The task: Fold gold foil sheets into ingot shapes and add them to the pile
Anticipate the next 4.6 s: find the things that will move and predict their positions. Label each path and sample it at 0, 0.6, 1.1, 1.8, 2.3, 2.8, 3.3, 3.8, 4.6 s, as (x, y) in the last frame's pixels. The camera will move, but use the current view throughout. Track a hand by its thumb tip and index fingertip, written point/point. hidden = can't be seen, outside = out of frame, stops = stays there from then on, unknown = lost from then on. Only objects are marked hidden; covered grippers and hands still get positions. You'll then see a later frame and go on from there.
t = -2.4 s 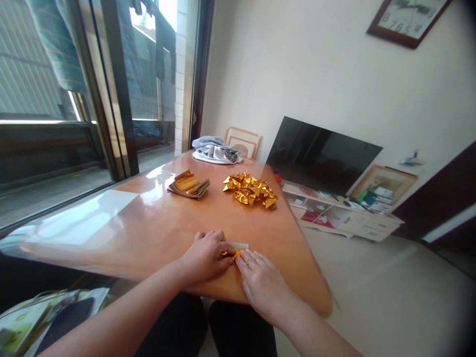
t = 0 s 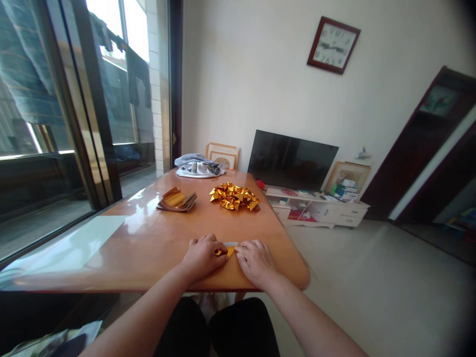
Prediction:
folded gold foil sheet: (229, 250) (230, 252) (229, 251) (225, 250) (225, 253) (227, 252) (226, 251) (226, 255) (215, 282)
left hand: (227, 256)/(226, 253) (222, 251)/(227, 253) (221, 249)/(226, 252) (218, 250)/(220, 242) (218, 250)/(218, 251) (219, 250)/(218, 251) (218, 251)/(220, 248) (223, 258)/(218, 258) (213, 278)/(212, 273)
right hand: (240, 253)/(235, 249) (235, 263)/(232, 261) (237, 246)/(234, 237) (233, 247)/(229, 243) (232, 249)/(231, 251) (238, 238)/(238, 242) (235, 248)/(235, 247) (236, 248)/(237, 244) (234, 275)/(234, 267)

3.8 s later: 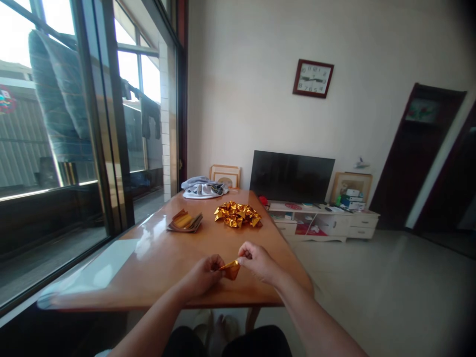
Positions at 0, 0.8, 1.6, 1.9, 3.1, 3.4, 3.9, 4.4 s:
folded gold foil sheet: (231, 269) (222, 290) (222, 300) (222, 299) (223, 307) (226, 306) (227, 305) (231, 299)
left hand: (229, 272)/(224, 272) (220, 285)/(219, 283) (218, 296)/(216, 292) (218, 293)/(220, 291) (226, 299)/(225, 293) (228, 297)/(228, 293) (228, 297)/(229, 292) (218, 290)/(219, 304)
right hand: (240, 262)/(241, 258) (238, 282)/(238, 276) (240, 290)/(236, 298) (238, 289)/(235, 297) (236, 298)/(238, 305) (243, 292)/(237, 304) (246, 292)/(240, 302) (253, 288)/(249, 301)

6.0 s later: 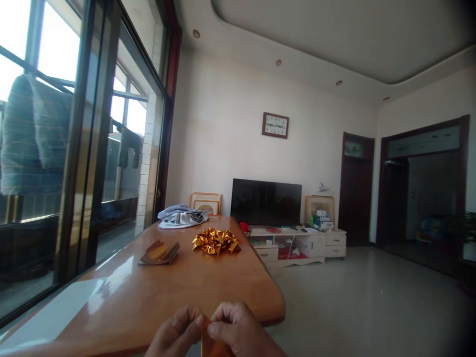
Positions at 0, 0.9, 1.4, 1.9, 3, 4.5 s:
folded gold foil sheet: (213, 342) (204, 316) (201, 318) (202, 318) (204, 332) (201, 328)
left hand: (205, 321)/(203, 333) (204, 308)/(205, 312) (206, 307)/(202, 315) (207, 306)/(201, 315) (206, 310)/(203, 313) (195, 306)/(195, 318)
right hand: (211, 329)/(215, 332) (210, 312)/(209, 323) (208, 315)/(207, 325) (207, 313)/(207, 323) (208, 315)/(205, 324) (211, 319)/(211, 332)

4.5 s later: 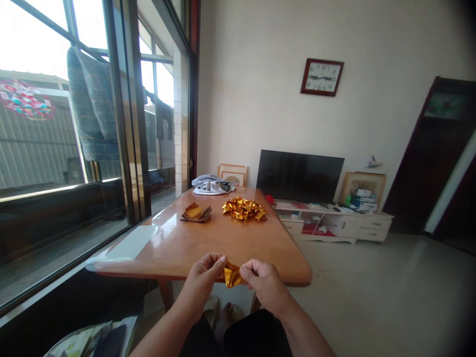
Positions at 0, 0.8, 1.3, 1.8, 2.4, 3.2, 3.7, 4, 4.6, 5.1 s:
folded gold foil sheet: (233, 275) (238, 280) (233, 268) (239, 265) (241, 267) (241, 267) (241, 270) (241, 276) (242, 283) (241, 284)
left hand: (227, 258)/(227, 266) (237, 269)/(235, 266) (238, 261)/(236, 267) unknown
right hand: (242, 270)/(242, 279) (246, 271)/(248, 281) (254, 256)/(252, 261) (249, 261)/(245, 259) (248, 261)/(244, 258) (246, 261)/(245, 264) (250, 258)/(249, 265) (250, 258)/(248, 265) (248, 263)/(247, 270) (249, 263)/(247, 272)

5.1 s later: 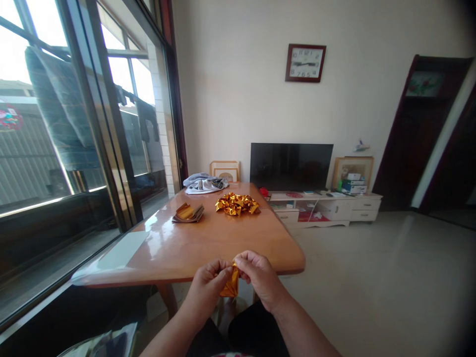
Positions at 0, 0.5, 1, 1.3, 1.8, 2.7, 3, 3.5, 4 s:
folded gold foil sheet: (231, 281) (235, 271) (229, 279) (229, 275) (226, 270) (226, 274) (224, 274) (221, 279) (222, 278)
left hand: (237, 268)/(235, 277) (229, 269)/(231, 280) (221, 282)/(227, 287) (217, 276)/(220, 284) (215, 271)/(219, 272) (216, 272)/(219, 276) (217, 274)/(217, 276) (218, 275)/(218, 264) (222, 278)/(221, 267)
right hand: (239, 259)/(237, 268) (248, 253)/(245, 260) (245, 260)/(242, 266) (245, 259)/(242, 264) (242, 258)/(238, 257) (240, 263)/(241, 267) (237, 267)/(238, 269) (228, 276)/(230, 281) (232, 265)/(228, 279)

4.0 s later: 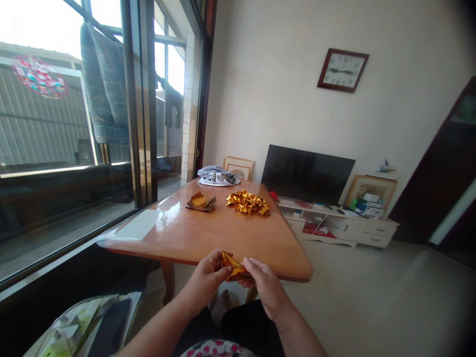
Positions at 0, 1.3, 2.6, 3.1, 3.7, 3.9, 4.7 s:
left hand: (236, 268)/(235, 258) (238, 270)/(236, 262) (224, 263)/(226, 258) (226, 264)/(224, 260) (226, 265)/(224, 263) (227, 262)/(223, 264) (234, 264)/(229, 263)
right hand: (247, 258)/(238, 270) (240, 266)/(239, 274) (241, 270)/(239, 275) (240, 270)/(237, 272) (240, 270)/(237, 268) (240, 270)/(238, 265) (245, 265)/(247, 256)

